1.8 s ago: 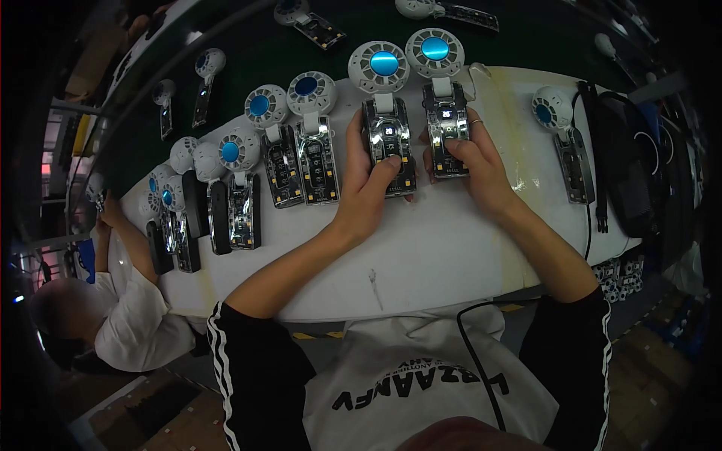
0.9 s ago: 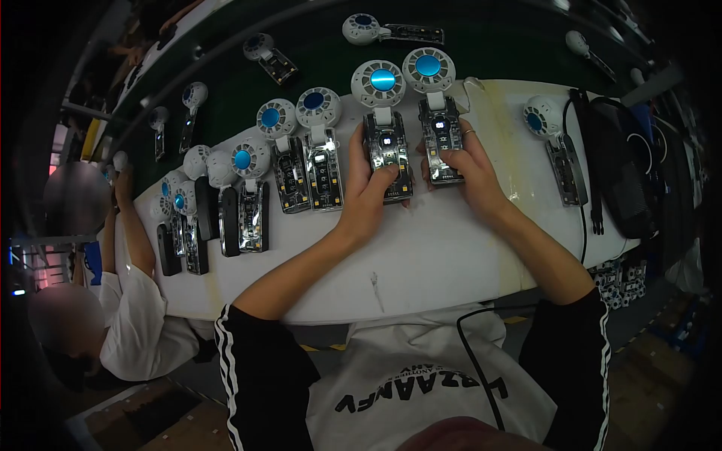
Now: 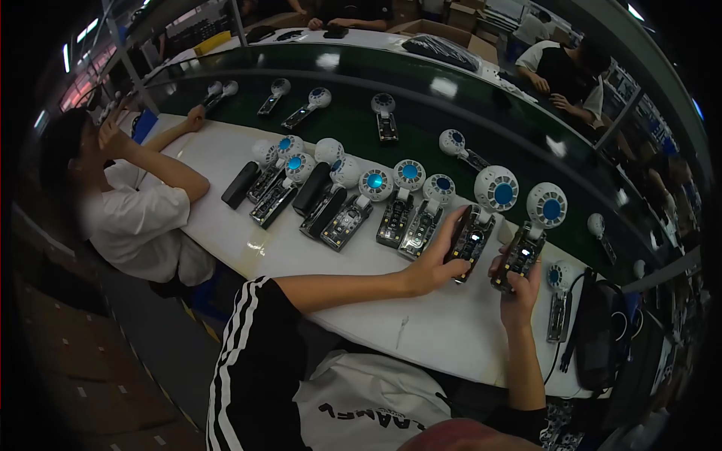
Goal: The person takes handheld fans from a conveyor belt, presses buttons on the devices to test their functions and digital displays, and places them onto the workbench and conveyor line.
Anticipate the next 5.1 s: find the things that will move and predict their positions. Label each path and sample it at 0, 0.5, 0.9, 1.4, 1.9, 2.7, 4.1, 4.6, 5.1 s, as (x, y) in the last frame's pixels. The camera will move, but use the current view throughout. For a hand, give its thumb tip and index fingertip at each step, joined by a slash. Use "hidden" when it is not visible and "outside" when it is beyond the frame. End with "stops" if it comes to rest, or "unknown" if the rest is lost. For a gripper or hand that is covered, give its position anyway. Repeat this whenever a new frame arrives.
white handheld fan with blue hub: (481, 223) (113, 199) (407, 102) (284, 98) stops
white handheld fan with blue hub: (530, 237) (629, 261) (517, 157) (371, 114) stops
white handheld fan with blue hub: (385, 116) (385, 116) (385, 116) (315, 104) (337, 109) (341, 256) (334, 264) stops
white handheld fan with blue hub: (464, 150) (464, 150) (464, 150) (432, 127) (495, 181) (461, 222) stops
white handheld fan with blue hub: (601, 237) (601, 237) (601, 237) (601, 237) (601, 237) (601, 237) (477, 281) (478, 272) (475, 247)
white handheld fan with blue hub: (641, 274) (641, 274) (641, 274) (641, 274) (641, 274) (641, 274) (589, 230) (579, 217) (521, 243)
left hand: (468, 263)/(465, 206) (299, 113)/(292, 82) (424, 103)/(416, 99) (350, 114)/(328, 91) (345, 131)/(354, 94) (345, 287)/(349, 265) (476, 300)/(472, 275) (479, 291)/(483, 272) (466, 274)/(475, 252)
right hand: (514, 271)/(521, 239) (687, 272)/(680, 261) (502, 154)/(514, 149) (428, 151)/(439, 137) (495, 213)/(506, 199) (503, 239)/(517, 217) (589, 249)/(600, 240) (580, 237)/(595, 238) (518, 269)/(516, 256)

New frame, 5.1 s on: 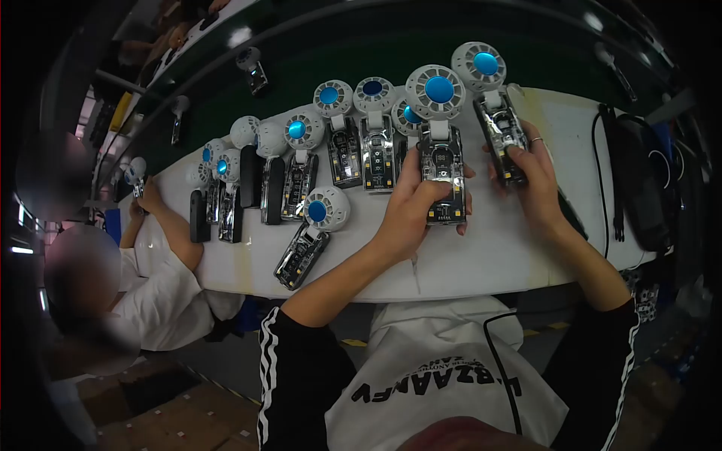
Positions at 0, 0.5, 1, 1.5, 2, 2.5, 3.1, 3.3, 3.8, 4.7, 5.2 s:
white handheld fan with blue hub: (440, 144) (412, 148) (409, 149) (408, 146) (418, 145) (420, 147) (423, 146) (422, 146) (424, 145) (429, 137) (350, 190)
white handheld fan with blue hub: (494, 115) (484, 123) (486, 124) (534, 93) (486, 127) (483, 128) (482, 129) (482, 129) (482, 130) (491, 123) (582, 188)
left hand: (444, 185)/(446, 148) (446, 176)/(446, 143) (447, 177)/(449, 146) (444, 174)/(449, 147) (442, 178)/(442, 143) (442, 177)/(440, 142) (443, 177)/(442, 144) (441, 178)/(441, 143) (440, 180)/(440, 142) (446, 186)/(444, 141) (409, 200)/(389, 186)
right hand: (515, 145)/(506, 126) (497, 161)/(492, 132) (498, 164)/(493, 133) (536, 121)/(532, 103) (501, 162)/(496, 133) stops

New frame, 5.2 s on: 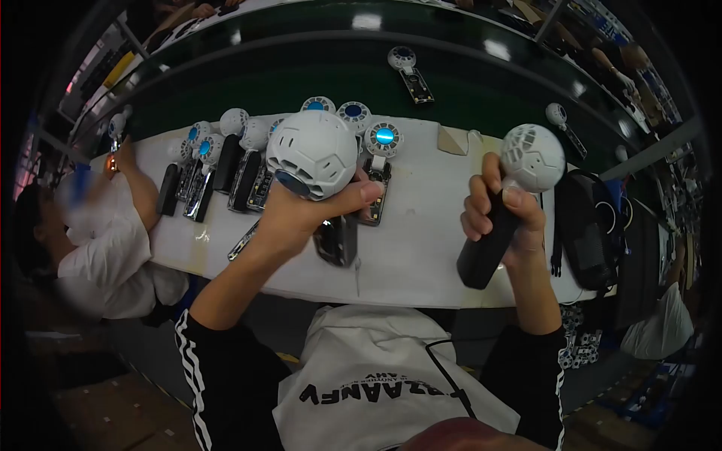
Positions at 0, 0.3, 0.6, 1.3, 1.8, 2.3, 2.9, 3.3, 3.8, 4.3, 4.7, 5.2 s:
white handheld fan with blue hub: (322, 180) (179, 152) (153, 133) (244, 75) stops
white handheld fan with blue hub: (510, 203) (575, 203) (609, 135) (453, 88) stops
white handheld fan with blue hub: (410, 74) (410, 74) (410, 74) (410, 74) (385, 48) (422, 131) (402, 137) (403, 139) (404, 132) (411, 135) stops
white handheld fan with blue hub: (565, 127) (565, 127) (565, 127) (537, 117) (506, 103) (463, 129) (447, 157) (449, 161) (446, 161) stops
left hand: (368, 188)/(354, 179) (268, 137)/(257, 122) (232, 73)/(228, 78) (333, 61)/(313, 55) (355, 70)/(346, 71) (402, 132)/(425, 141) (398, 165)/(403, 149) (401, 171)/(403, 149) (399, 170)/(402, 148) (401, 170)/(406, 153) stops
right hand: (509, 196)/(489, 183) (538, 186)/(543, 175) (617, 106)/(597, 94) (507, 99)/(515, 85) (519, 133)/(529, 125) (482, 152)/(464, 146) (453, 186)/(449, 166) stops

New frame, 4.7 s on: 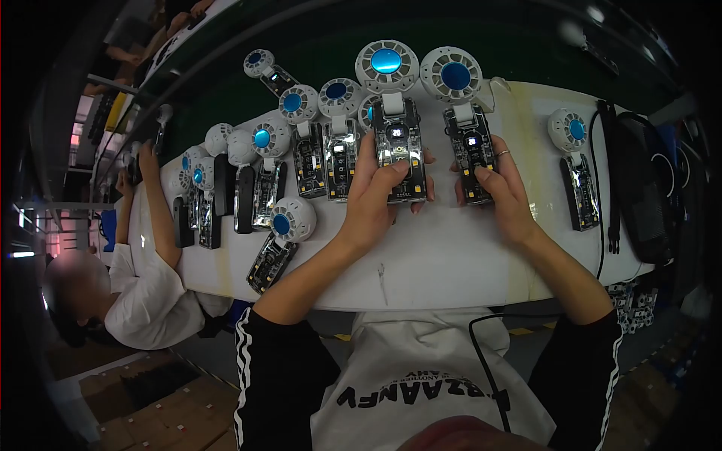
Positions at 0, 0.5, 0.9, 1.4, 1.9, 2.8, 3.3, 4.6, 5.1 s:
white handheld fan with blue hub: (395, 121) (396, 121) (394, 121) (394, 121) (396, 122) (121, 428) (177, 119) (194, 115) (194, 115)
white handheld fan with blue hub: (464, 124) (466, 125) (464, 126) (466, 125) (468, 123) hidden (553, 107) (245, 103) (245, 103)
white handheld fan with blue hub: (587, 45) (587, 45) (587, 45) (587, 45) (587, 45) (587, 45) (587, 45) (403, 23) (371, 24)
left hand: (400, 162)/(406, 132) (401, 161)/(408, 133) (401, 161)/(407, 134) (401, 163)/(406, 135) (404, 178)/(405, 133) (160, 367)/(185, 324) (238, 48)/(246, 42) (329, 53)/(321, 38) (401, 132)/(394, 107)
right hand: (481, 169)/(471, 138) (480, 169)/(470, 138) (479, 169)/(470, 140) (484, 177)/(474, 135) (485, 177)/(477, 134) (580, 230)/(597, 220) (473, 35)/(488, 21) (430, 52)/(437, 27) (396, 46)/(407, 22)

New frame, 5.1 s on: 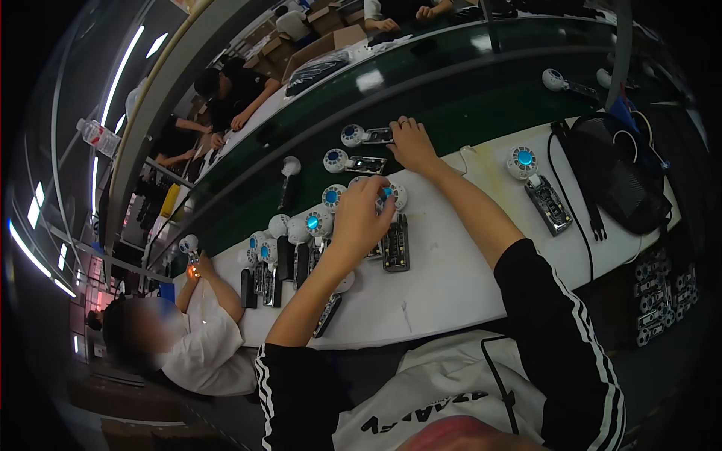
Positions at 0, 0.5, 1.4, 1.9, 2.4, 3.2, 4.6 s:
white handheld fan with blue hub: (394, 225) (397, 213) (405, 221) (402, 203) (403, 201) (402, 201) hidden
white handheld fan with blue hub: (368, 136) (416, 168) (453, 179) (445, 185) stops
left hand: (392, 201)/(386, 187) (406, 244)/(404, 221) (419, 222)/(422, 220) (414, 225)/(414, 210) stops
right hand: (392, 146)/(395, 127) (434, 185)/(440, 164) (450, 205)/(454, 201) (455, 207)/(448, 192) stops

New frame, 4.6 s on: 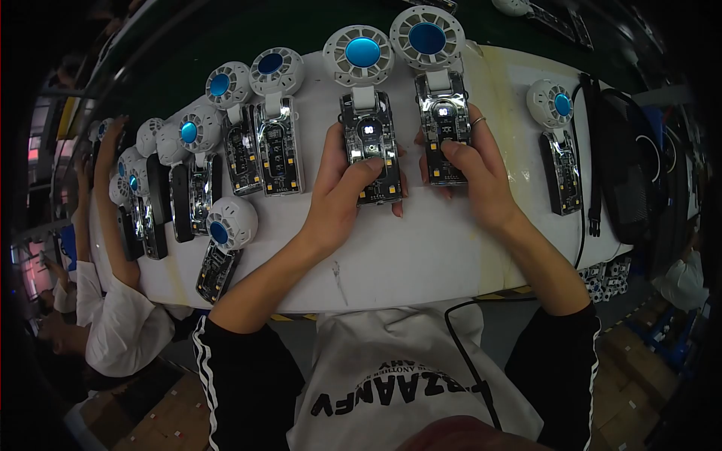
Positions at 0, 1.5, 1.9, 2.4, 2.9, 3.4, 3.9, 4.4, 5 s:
white handheld fan with blue hub: hidden (52, 307) hidden (142, 49) (87, 135) stops
white handheld fan with blue hub: (438, 97) (664, 307) hidden hidden hidden hidden hidden hidden hidden
white handheld fan with blue hub: (552, 24) (552, 24) (552, 24) (552, 24) (215, 25) (335, 182) (330, 195) stops
white handheld fan with blue hub: (541, 17) (541, 17) (541, 17) outside (378, 36) (373, 100) stops
white handheld fan with blue hub: hidden hidden hidden hidden hidden outside (287, 27) (150, 320) (139, 264)
right hand: (447, 143)/(440, 108) (630, 162)/(608, 100) unknown

